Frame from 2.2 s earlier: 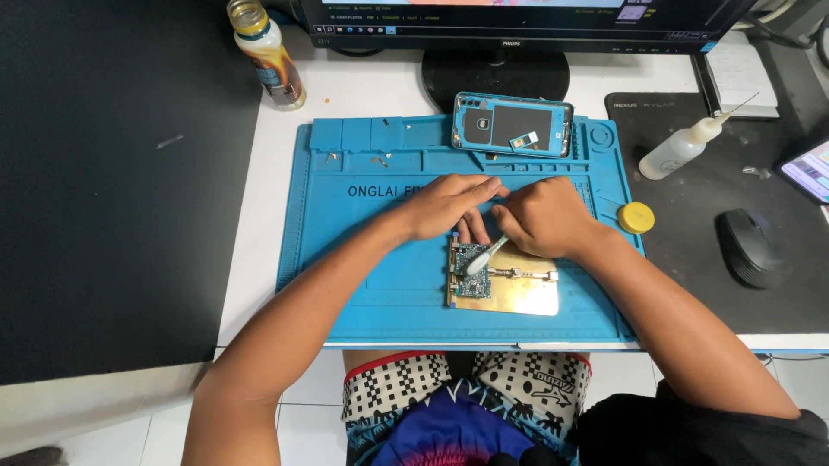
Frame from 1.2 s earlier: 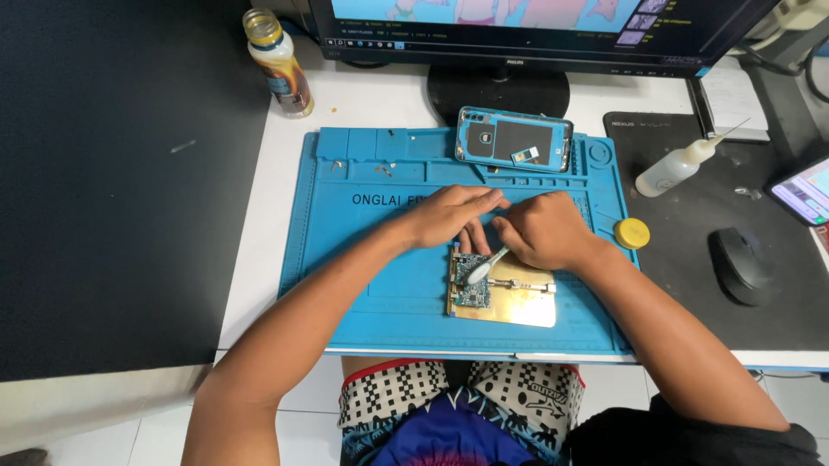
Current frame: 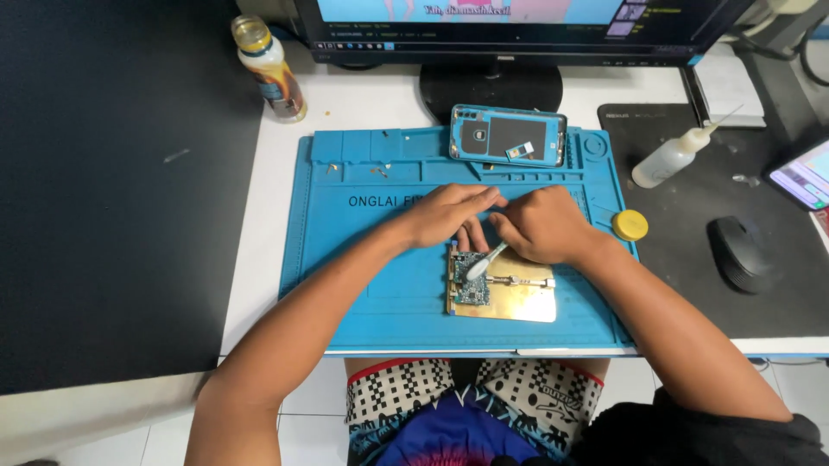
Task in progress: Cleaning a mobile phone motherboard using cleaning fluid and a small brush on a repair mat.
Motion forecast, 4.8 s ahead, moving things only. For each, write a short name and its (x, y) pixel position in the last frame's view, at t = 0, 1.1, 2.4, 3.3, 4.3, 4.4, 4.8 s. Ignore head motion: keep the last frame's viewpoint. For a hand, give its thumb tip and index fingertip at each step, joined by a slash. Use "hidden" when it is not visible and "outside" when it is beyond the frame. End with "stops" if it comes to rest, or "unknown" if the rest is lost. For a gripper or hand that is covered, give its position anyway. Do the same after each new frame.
small white and green toothbrush: (490, 258) (496, 247) (491, 259) (491, 279) (495, 271) (506, 251) (503, 256)
right hand: (493, 219)/(532, 237) (501, 207)/(541, 226) (494, 217)/(533, 238) (483, 235)/(523, 251) (493, 225)/(529, 238) (512, 211)/(547, 227) (505, 216)/(538, 234)

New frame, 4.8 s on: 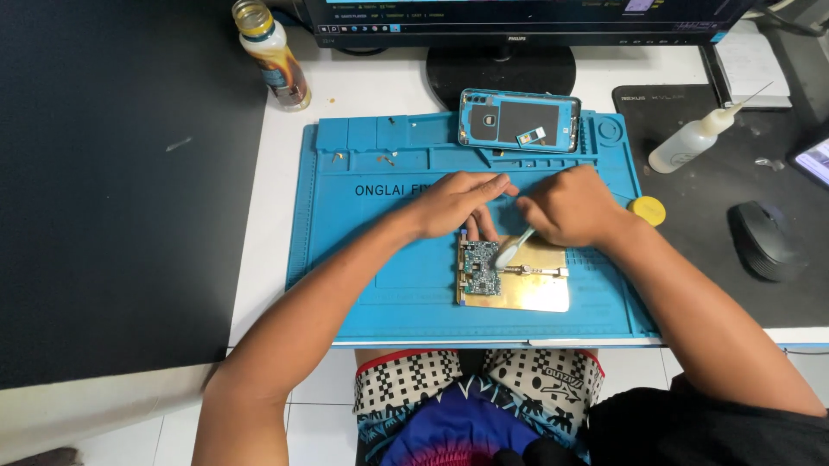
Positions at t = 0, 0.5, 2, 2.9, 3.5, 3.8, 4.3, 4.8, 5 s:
small white and green toothbrush: (516, 245) (514, 247) (503, 257) (523, 229) (515, 242) (509, 245) (505, 248) (488, 266) (502, 235)
right hand: (517, 203)/(552, 222) (517, 204)/(553, 221) (504, 212)/(538, 230) (535, 184)/(573, 202) (512, 206)/(549, 221) (511, 202)/(546, 220) (510, 206)/(544, 224) (489, 221)/(526, 238) (511, 198)/(548, 214)

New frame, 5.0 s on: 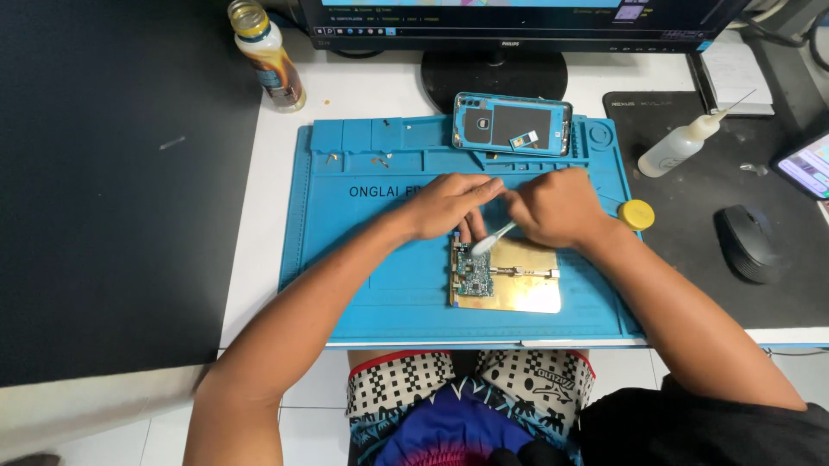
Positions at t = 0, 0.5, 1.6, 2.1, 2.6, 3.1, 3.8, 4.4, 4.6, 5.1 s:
small white and green toothbrush: (495, 237) (489, 248) (493, 234) (492, 235) (488, 238) (473, 269) (486, 237) (481, 258) (488, 245) (476, 280)
right hand: (504, 199)/(541, 216) (496, 207)/(530, 224) (506, 197)/(541, 215) (508, 194)/(545, 216) (501, 197)/(538, 219) (474, 226)/(514, 244) (499, 196)/(535, 216) (477, 215)/(516, 231) (491, 203)/(531, 220) (474, 231)/(514, 244)

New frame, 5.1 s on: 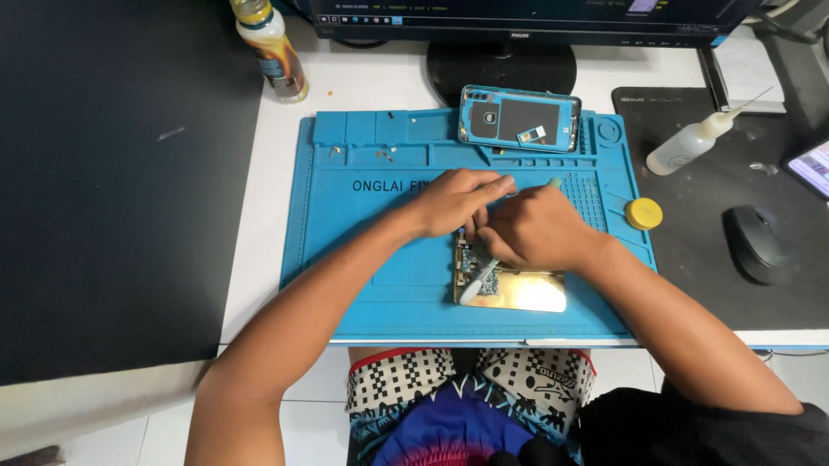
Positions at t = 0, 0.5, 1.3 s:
small white and green toothbrush: (481, 278) (486, 261) (482, 270)
right hand: (479, 229)/(519, 243) (484, 212)/(522, 228) (480, 227)/(517, 238)

